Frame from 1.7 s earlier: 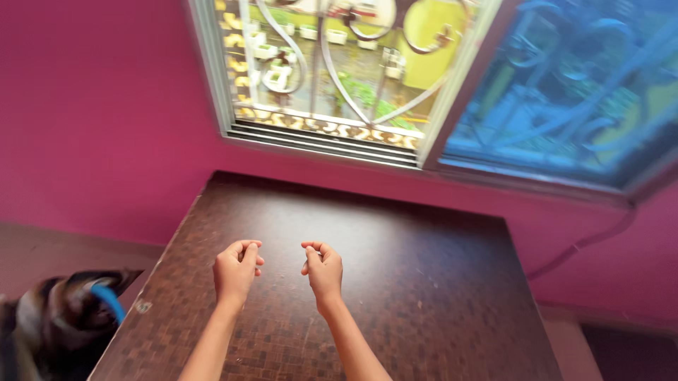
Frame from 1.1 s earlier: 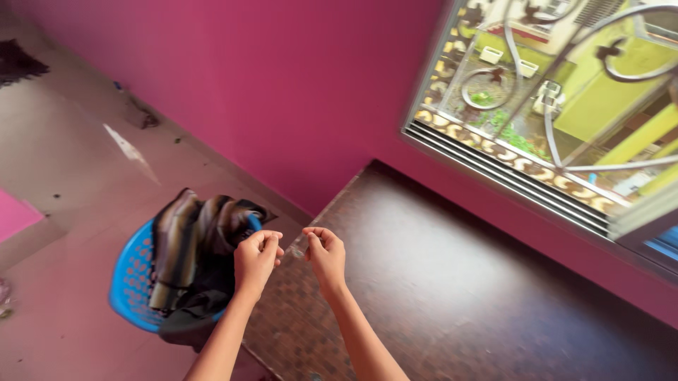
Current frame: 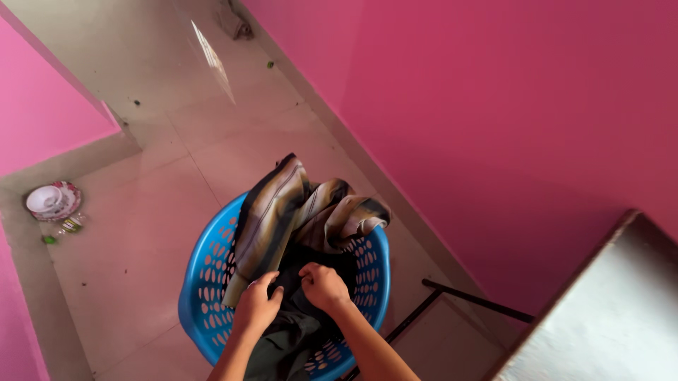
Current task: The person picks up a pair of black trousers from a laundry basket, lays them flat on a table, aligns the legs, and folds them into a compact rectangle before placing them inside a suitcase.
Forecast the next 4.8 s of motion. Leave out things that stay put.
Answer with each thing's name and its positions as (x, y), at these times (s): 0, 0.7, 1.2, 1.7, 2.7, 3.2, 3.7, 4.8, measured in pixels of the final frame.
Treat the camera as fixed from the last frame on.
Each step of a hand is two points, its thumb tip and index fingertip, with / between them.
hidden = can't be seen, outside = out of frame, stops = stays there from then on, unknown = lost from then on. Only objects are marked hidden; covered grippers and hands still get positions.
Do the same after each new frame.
black trousers: (290, 323) (290, 318) (313, 320) outside hidden outside hidden outside
left hand: (281, 288)/(275, 271) (272, 290)/(271, 278) (314, 319)/(266, 268) (304, 269)/(300, 243) outside (452, 305)/(478, 269) outside outside
right hand: (307, 278)/(303, 272) (318, 296)/(315, 293) (303, 237)/(296, 232) (449, 276)/(428, 242) (549, 334)/(523, 303) outside outside outside

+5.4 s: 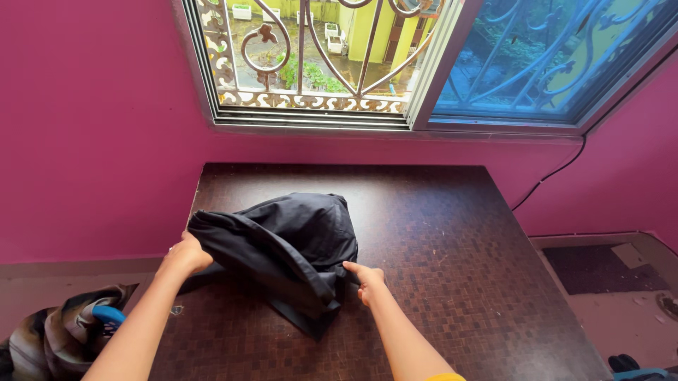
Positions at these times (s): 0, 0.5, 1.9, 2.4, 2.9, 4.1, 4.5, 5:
black trousers: (284, 252) (260, 276) (273, 258) (268, 258) (255, 261) (257, 268) (243, 255) (270, 237)
left hand: (198, 262)/(179, 226) (295, 226)/(288, 194) (223, 174)/(215, 168) (200, 184)/(190, 181) (264, 215)/(238, 166) (291, 195)/(283, 196) (256, 154)/(247, 169) (208, 137)/(201, 170)
right hand: (346, 265)/(358, 274) (331, 208)/(340, 210) (323, 245)/(332, 233) (371, 262)/(376, 251) (323, 195)/(326, 197) (292, 202)/(287, 194) (286, 223)/(284, 223) (337, 214)/(349, 189)

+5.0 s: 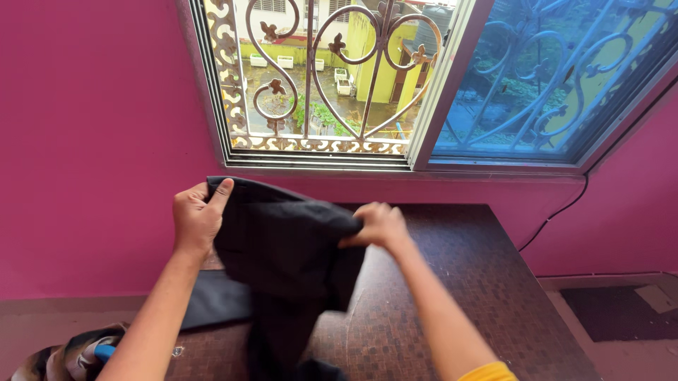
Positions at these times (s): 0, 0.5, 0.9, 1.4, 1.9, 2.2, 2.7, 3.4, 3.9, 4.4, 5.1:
black trousers: (281, 270) (329, 287) (322, 282) (318, 291) (307, 289) (308, 279) (321, 272) (319, 288) (309, 285) (315, 284) (330, 279)
left hand: (229, 178)/(221, 207) (242, 209)/(246, 214) (218, 212)/(219, 225) (305, 239)/(304, 232) (259, 228)/(258, 227) (225, 211)/(224, 209) (208, 210)/(207, 211) (288, 237)/(283, 215) (296, 225)/(293, 223) (298, 223)/(294, 221) (285, 246)/(269, 225)
right hand: (344, 248)/(355, 224) (338, 243)/(345, 242) (333, 276)/(340, 261) (313, 243)/(319, 239) (343, 242)/(349, 245) (368, 223)/(372, 224) (412, 204)/(420, 206) (338, 232)/(340, 224) (335, 239)/(344, 223) (389, 235)/(397, 219) (437, 212)/(434, 203)

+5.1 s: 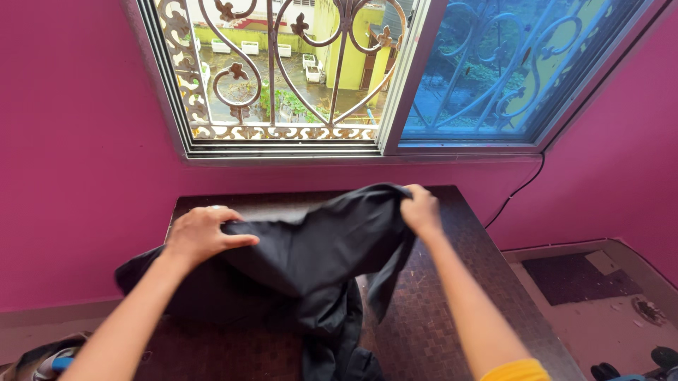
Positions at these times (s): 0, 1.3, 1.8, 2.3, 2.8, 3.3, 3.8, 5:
black trousers: (302, 270) (306, 272) (291, 269) (282, 267) (283, 234) (290, 243) (295, 250) (303, 237)
left hand: (252, 239)/(234, 218) (220, 237)/(203, 232) (142, 215)/(143, 227) (166, 206)/(161, 206) (209, 190)/(193, 180) (241, 240)/(221, 229) (265, 287)/(249, 296) (269, 253)/(266, 238)
right hand: (407, 195)/(403, 186) (364, 199)/(366, 197) (409, 211)/(402, 212) (427, 228)/(418, 226) (423, 198)/(441, 186) (362, 236)/(368, 233) (335, 284)/(340, 274) (346, 226)/(348, 235)

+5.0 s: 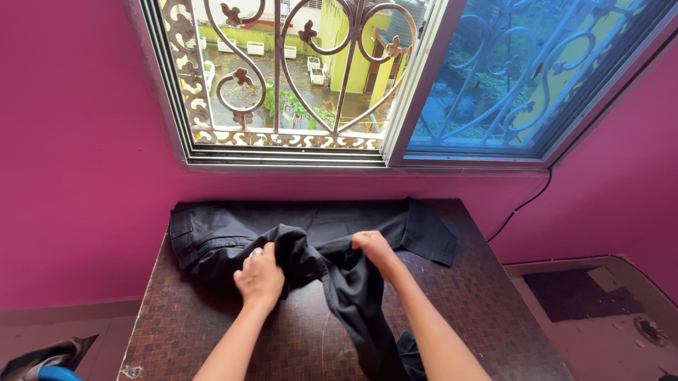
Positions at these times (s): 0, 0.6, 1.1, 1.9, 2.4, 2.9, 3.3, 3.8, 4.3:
black trousers: (307, 249) (291, 265) (300, 243) (310, 250) (305, 259) (297, 257) (301, 273) (305, 272) (299, 275)
left hand: (271, 264)/(270, 248) (268, 256)/(252, 248) (210, 239)/(204, 243) (237, 282)/(223, 259) (188, 318)/(199, 298) (176, 293)/(179, 291) (190, 359)/(217, 338) (179, 355)/(179, 332) (197, 370)/(187, 351)
right hand: (352, 239)/(354, 248) (297, 277)/(296, 256) (418, 252)/(409, 242) (502, 248)/(499, 240) (497, 269)/(496, 263) (488, 261)/(484, 239) (496, 277)/(494, 260) (502, 280)/(498, 268) (503, 278)/(498, 266)

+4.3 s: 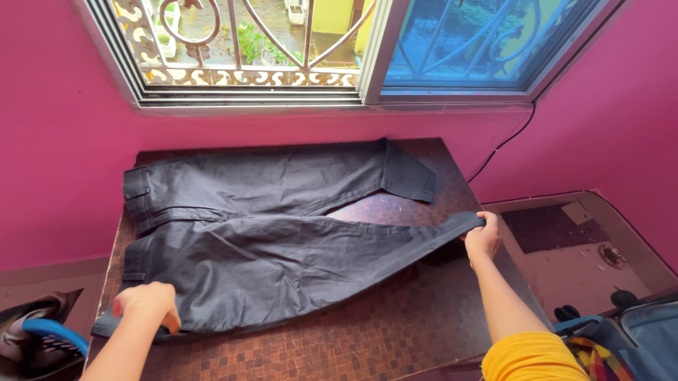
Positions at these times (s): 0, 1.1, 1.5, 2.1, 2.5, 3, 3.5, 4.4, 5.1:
black trousers: (270, 231) (277, 230) (279, 229) (283, 231) (279, 235) (278, 226) (291, 207) (283, 224) (278, 221)
left hand: (169, 329)/(157, 311) (201, 305)/(209, 256) (203, 305)/(204, 264) (245, 271)/(242, 239) (272, 266)/(258, 223) (271, 272)/(251, 214) (260, 279)/(247, 221) (234, 231)/(217, 207) (225, 231)/(214, 211)
right hand: (482, 227)/(478, 214) (474, 244)/(482, 246) (481, 236)/(493, 241) (418, 264)/(426, 249) (400, 241)/(403, 224) (399, 207)/(395, 196) (471, 145)/(472, 140) (362, 208)/(376, 186) (362, 201)/(370, 185)

